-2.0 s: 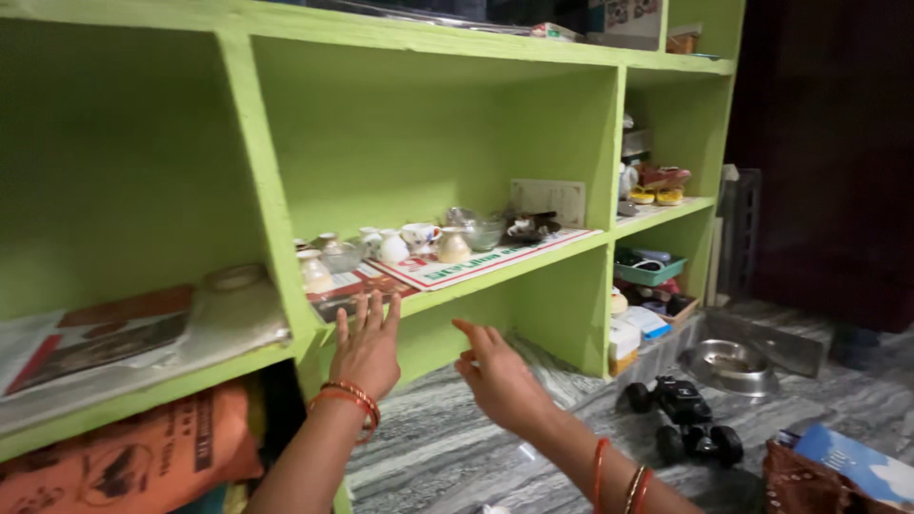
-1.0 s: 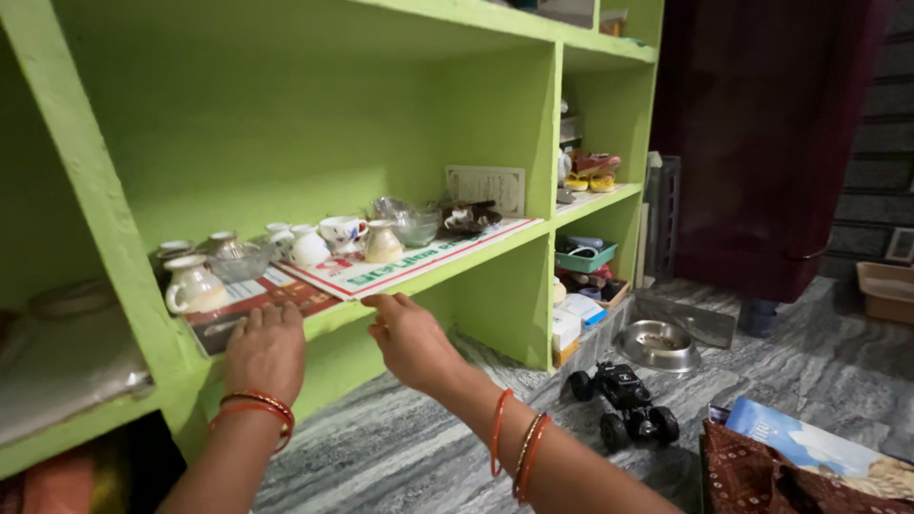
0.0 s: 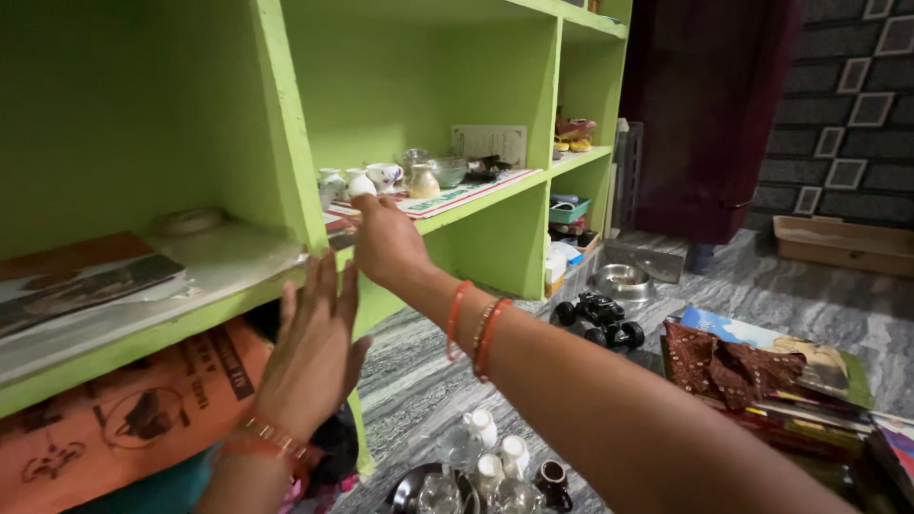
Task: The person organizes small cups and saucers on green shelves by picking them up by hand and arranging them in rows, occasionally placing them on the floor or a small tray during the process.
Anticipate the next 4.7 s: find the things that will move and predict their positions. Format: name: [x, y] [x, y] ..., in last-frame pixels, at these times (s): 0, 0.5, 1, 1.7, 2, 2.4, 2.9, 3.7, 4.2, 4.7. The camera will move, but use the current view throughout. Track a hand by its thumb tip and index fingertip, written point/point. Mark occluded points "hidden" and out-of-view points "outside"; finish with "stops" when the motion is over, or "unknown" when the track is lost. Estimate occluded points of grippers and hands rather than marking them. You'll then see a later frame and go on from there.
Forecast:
cream ceramic cup: [424, 181] [424, 181] [424, 181] [426, 176] [427, 174] [428, 171] [446, 165] [533, 287] [532, 355] [533, 389]
left hand: [371, 338]/[355, 257] [398, 338]/[391, 260] [457, 227]/[441, 183] [404, 193]/[386, 167] [402, 193]/[392, 183] [411, 194]/[403, 187] [433, 202]/[420, 205] [497, 347]/[493, 314] [511, 423]/[501, 390] [513, 434]/[503, 399]
right hand: [361, 231]/[358, 202] [434, 225]/[425, 205] [479, 198]/[470, 185] [431, 175]/[427, 153] [405, 184]/[414, 163] [415, 172]/[429, 171] [442, 165]/[448, 172] [528, 293]/[533, 294] [534, 360]/[541, 361] [532, 394]/[539, 388]

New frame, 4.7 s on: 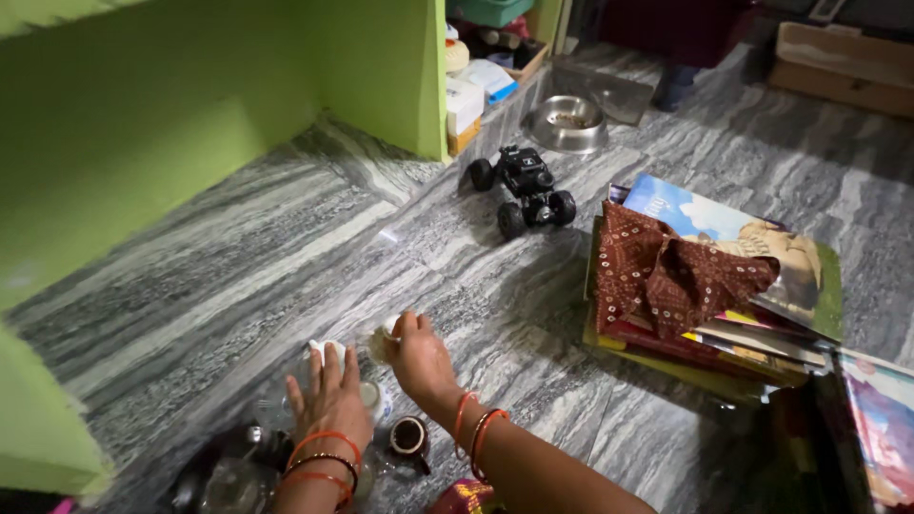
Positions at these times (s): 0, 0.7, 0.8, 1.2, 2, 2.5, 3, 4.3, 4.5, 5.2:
cream ceramic cup: [384, 346] [367, 350] [369, 348] [363, 337] stops
left hand: [353, 408]/[347, 350] [347, 396]/[328, 343] [344, 390]/[322, 336] [337, 383]/[317, 326] [227, 217]/[242, 117] outside outside outside outside outside
right hand: [391, 341]/[404, 331] [380, 354]/[386, 342] [377, 351]/[386, 341] [368, 354]/[372, 341] [268, 129]/[256, 92] outside outside outside outside outside

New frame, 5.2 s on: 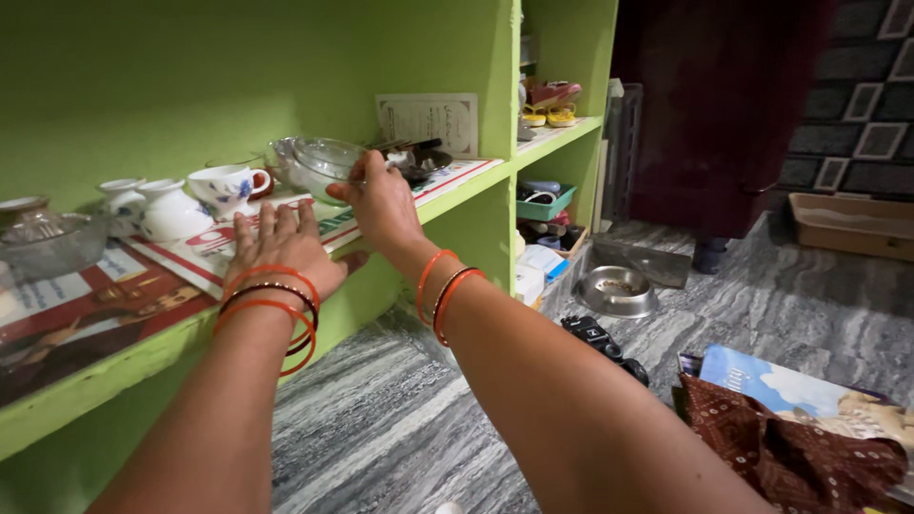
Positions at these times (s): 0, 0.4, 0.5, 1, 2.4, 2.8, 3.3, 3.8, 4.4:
clear greenish glass bowl: [327, 170] [371, 183] [392, 203] [479, 393] outside outside outside stops
left hand: [363, 258]/[297, 200] [338, 281]/[306, 207] [324, 298]/[301, 220] [441, 490]/[417, 401] outside outside outside outside [374, 472]/[360, 387]
right hand: [333, 188]/[361, 175] [372, 208]/[405, 193] [396, 232]/[428, 215] [489, 433]/[512, 403] outside outside outside outside [433, 467]/[412, 433]

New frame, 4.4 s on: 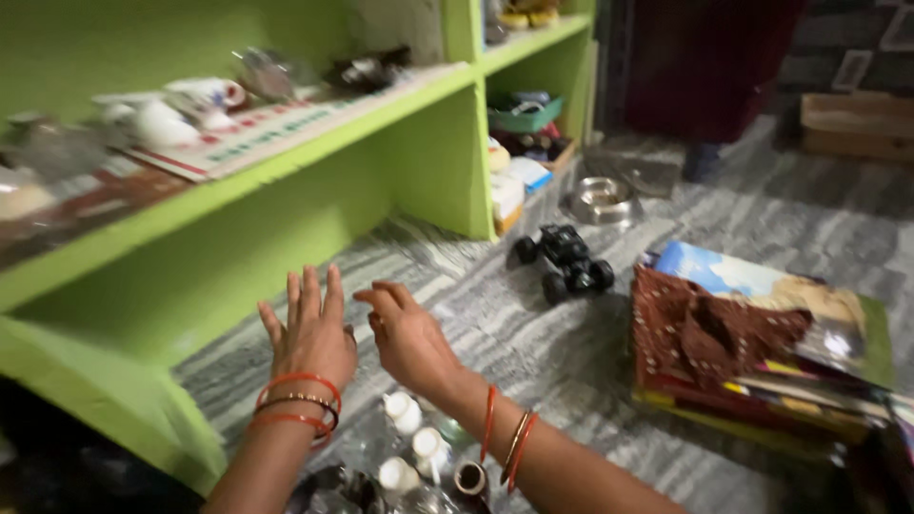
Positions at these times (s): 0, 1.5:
left hand: [342, 328]/[329, 267] [78, 167]/[17, 122]
right hand: [377, 316]/[361, 292] [82, 162]/[79, 116]

